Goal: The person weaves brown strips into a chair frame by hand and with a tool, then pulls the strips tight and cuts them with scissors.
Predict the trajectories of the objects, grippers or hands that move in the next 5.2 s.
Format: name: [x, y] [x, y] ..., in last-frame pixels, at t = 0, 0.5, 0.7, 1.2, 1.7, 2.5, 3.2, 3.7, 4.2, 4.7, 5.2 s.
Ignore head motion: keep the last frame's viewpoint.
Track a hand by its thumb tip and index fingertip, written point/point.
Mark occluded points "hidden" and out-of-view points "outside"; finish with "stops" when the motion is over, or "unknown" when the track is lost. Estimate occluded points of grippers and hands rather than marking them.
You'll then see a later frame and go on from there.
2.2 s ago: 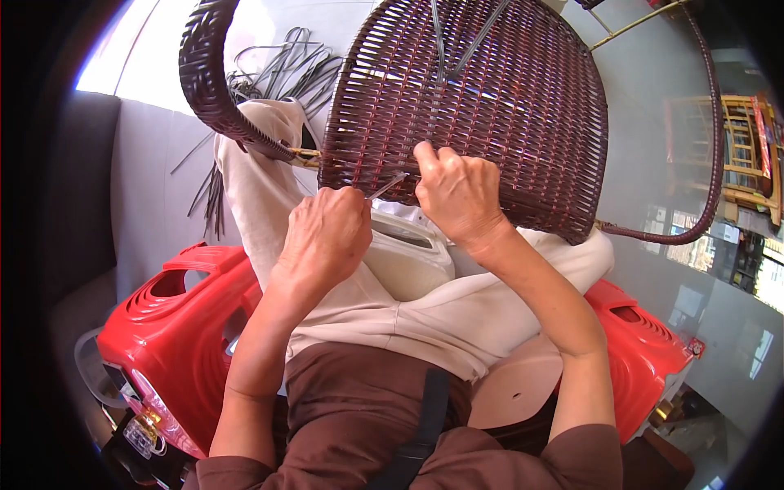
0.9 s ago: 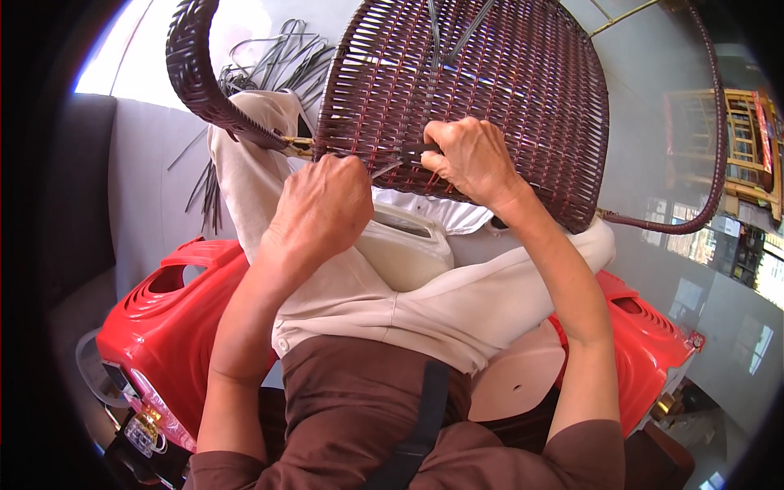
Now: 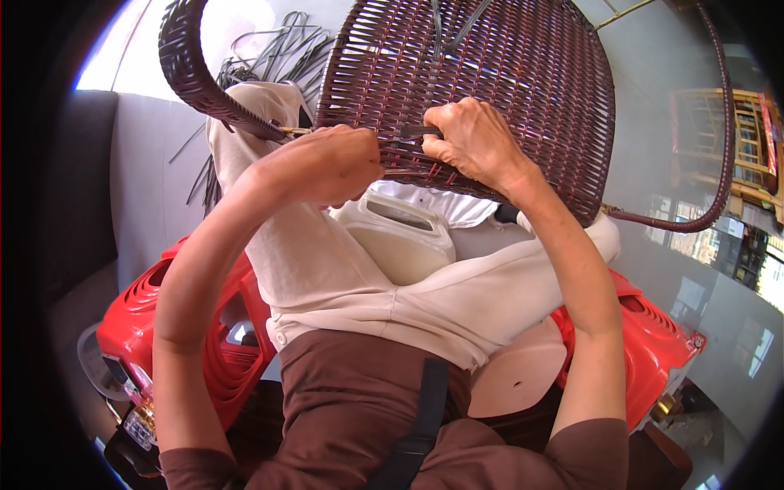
flathead screwdriver with black and yellow handle: [381, 146] [378, 156] [379, 156] [383, 176] [382, 180] [400, 188] [403, 189] [403, 189] [402, 190] [402, 190] [389, 205]
dark brown rattan strip: [423, 131] [424, 131] [421, 131] [420, 132] [422, 134] [468, 93] [468, 136] [440, 144] [433, 145] stops
left hand: [373, 168]/[344, 191] [366, 157]/[344, 179] [373, 154]/[337, 181] [379, 179]/[359, 206] [377, 188]/[366, 214] [397, 201]/[393, 212] [399, 203]/[398, 209] [399, 202]/[400, 210] [398, 199]/[400, 210] [397, 199]/[399, 211] [383, 217]/[379, 228]
right hand: [424, 142]/[443, 136] [430, 136]/[445, 134] [428, 138]/[442, 134] [422, 144]/[442, 136] [428, 140]/[443, 140] [462, 115]/[442, 111] [485, 124]/[474, 128] [450, 137]/[453, 134] [449, 132]/[450, 129] [435, 142]/[442, 139] [435, 136]/[444, 131]

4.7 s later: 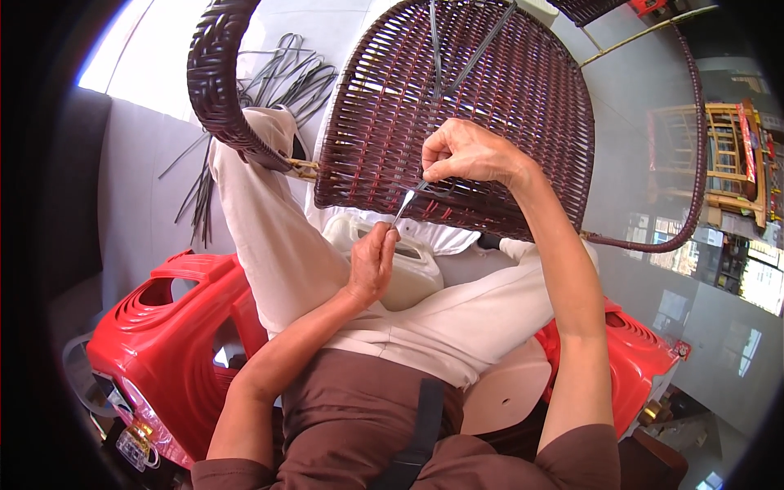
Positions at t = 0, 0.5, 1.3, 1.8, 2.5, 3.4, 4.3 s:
flathead screwdriver with black and yellow handle: [396, 222] [385, 235] [383, 233] [385, 231] [393, 229] hidden [375, 197]
dark brown rattan strip: [424, 184] [423, 182] [418, 185] [418, 186] [420, 184] [416, 190] [411, 193]
left hand: [391, 230]/[393, 241] [379, 248]/[375, 257] [377, 243]/[366, 258] [380, 239]/[367, 256] [390, 239]/[382, 246] unknown

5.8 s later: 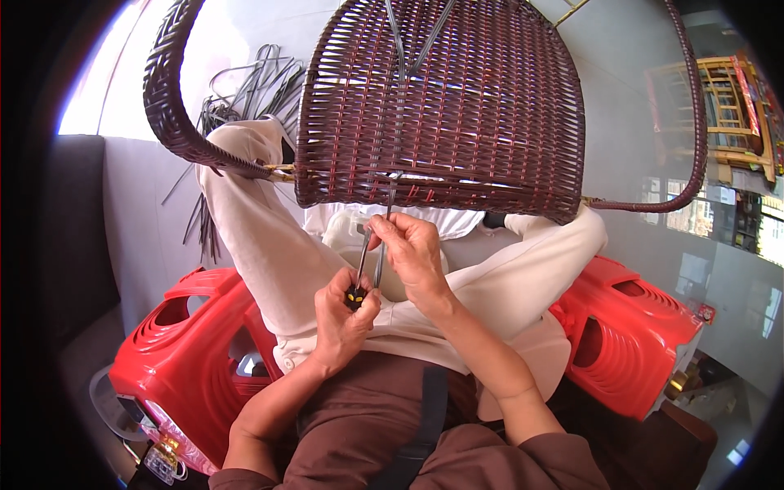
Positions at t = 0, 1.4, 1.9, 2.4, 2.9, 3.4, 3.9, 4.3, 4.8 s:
flathead screwdriver with black and yellow handle: [361, 266] [363, 202] [372, 223] [396, 274] [362, 254] [367, 241] [369, 227] [377, 224] [383, 217]
dark brown rattan strip: [385, 235] [384, 233] [391, 225] [395, 213] [437, 178] [439, 179] [437, 180] [440, 180] [405, 179]
left hand: [374, 292]/[368, 294] [388, 209]/[389, 211] [392, 250]/[387, 252] [396, 295]/[389, 289] [355, 265]/[368, 273] [364, 252]/[373, 265] [366, 237]/[368, 248] [376, 233]/[379, 241] [384, 234]/[381, 241]
right hand: [375, 222]/[370, 239] [379, 260]/[371, 283] [403, 218]/[402, 208] [404, 283]/[397, 271] [460, 170]/[464, 174] [450, 167]/[455, 169] [449, 170]/[451, 169] [448, 164]/[449, 166] [415, 166]/[416, 162]

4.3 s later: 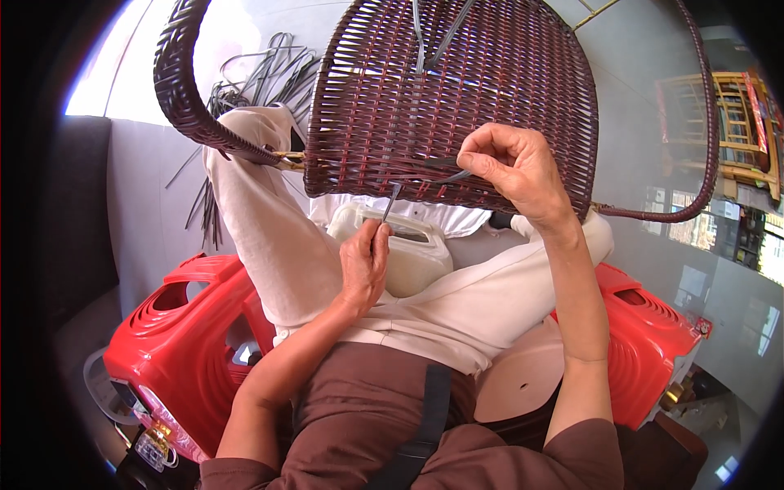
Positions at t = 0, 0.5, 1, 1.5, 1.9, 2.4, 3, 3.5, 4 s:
flathead screwdriver with black and yellow handle: [385, 217] [391, 210] [393, 211] [393, 212] [393, 212] [387, 217] [374, 196] [368, 192] [360, 291]
dark brown rattan strip: [453, 175] [417, 173] [409, 175] [409, 175] [406, 181] [408, 184] [404, 190] [399, 191] [390, 245]
left hand: [384, 226]/[386, 234] [391, 227]/[387, 234] [391, 223]/[392, 232] [391, 223]/[394, 232] [392, 225]/[390, 232] [387, 229]/[385, 238] [404, 204]/[400, 208] [396, 198]/[397, 205] [376, 301]/[373, 310]
right hand: [462, 160]/[464, 162] [428, 161]/[429, 157] [416, 161]/[418, 158] [409, 158]/[416, 151] [411, 164]/[418, 159] [411, 175]/[415, 168] [406, 180]/[409, 171] [400, 168]/[401, 154] [385, 232]/[380, 229]

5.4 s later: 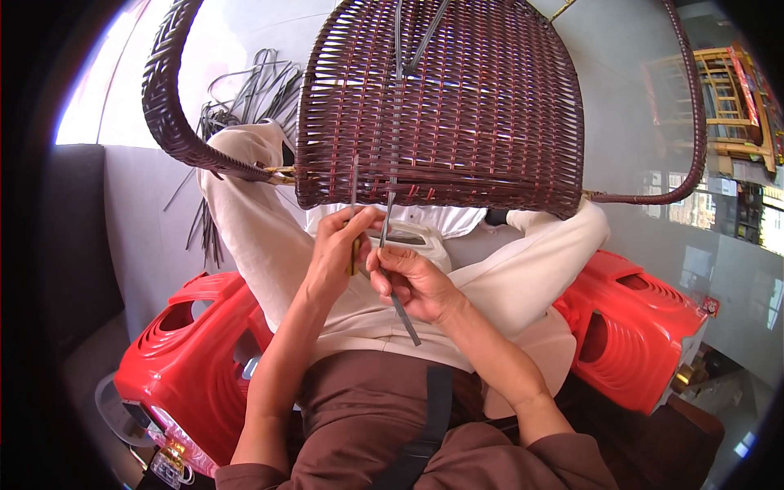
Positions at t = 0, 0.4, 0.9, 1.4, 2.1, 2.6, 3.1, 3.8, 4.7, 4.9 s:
flathead screwdriver with black and yellow handle: [354, 206] [366, 201] [352, 186] [350, 190] [363, 209] [356, 213] [362, 232] [391, 291] [377, 226] [379, 223]
dark brown rattan strip: [383, 243] [381, 250] [369, 239] [365, 243] [384, 251] [379, 250] [384, 249] [409, 236] [446, 185] [449, 183]
left hand: [368, 206]/[378, 217] [397, 216]/[392, 216] [384, 207]/[379, 214] [381, 212]/[374, 219] [396, 223]/[389, 230] [389, 226]/[383, 232] [387, 248]/[384, 252] [399, 312]/[396, 310] [373, 239]/[375, 240] [378, 236]/[378, 232]
right hand: [384, 245]/[371, 263] [403, 237]/[395, 253] [386, 217]/[377, 214] [398, 217]/[395, 194] [410, 215]/[406, 203] [399, 219]/[399, 195] [399, 239]/[392, 225] [416, 308]/[417, 298] [481, 158]/[478, 159] [476, 149]/[474, 147]

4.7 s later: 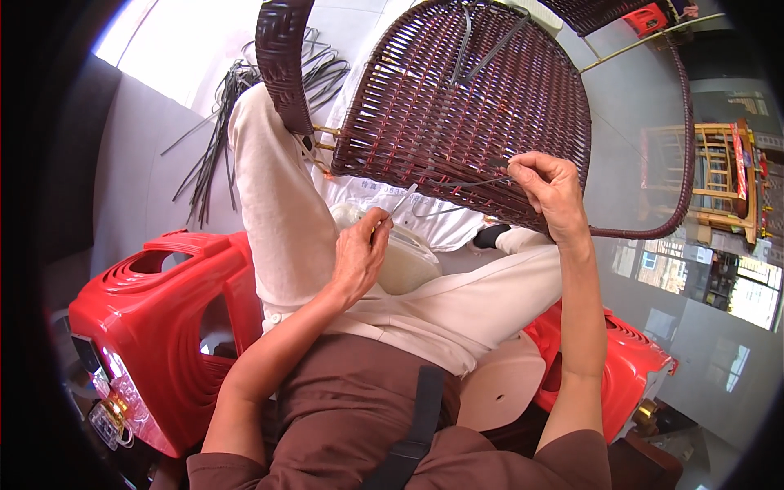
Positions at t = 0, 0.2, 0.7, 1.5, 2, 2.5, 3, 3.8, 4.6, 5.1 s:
flathead screwdriver with black and yellow handle: [392, 212] [393, 211] [401, 203] [396, 211] [374, 215] [384, 194] [378, 203] [351, 270] [331, 287] [369, 325]
dark brown rattan strip: [475, 184] [478, 183] [458, 178] [423, 179] [423, 176] [428, 187] [425, 180] [402, 232] [387, 239] [406, 254]
left hand: [387, 223]/[386, 226] [390, 222]/[389, 220] [401, 216]/[405, 215] [401, 220]/[403, 218] [386, 225]/[389, 223] [420, 195]/[415, 196] [411, 214]/[407, 216] [383, 284]/[376, 290] [360, 302]/[352, 306] [387, 326]/[380, 325]
right hand: [511, 167]/[507, 168] [510, 158]/[507, 157] [463, 158]/[460, 155] [433, 169]/[435, 161] [427, 172]/[434, 164] [433, 166]/[432, 165] [443, 133]/[444, 132] [429, 191]/[427, 199] [427, 214]/[427, 211] [404, 215]/[394, 226]

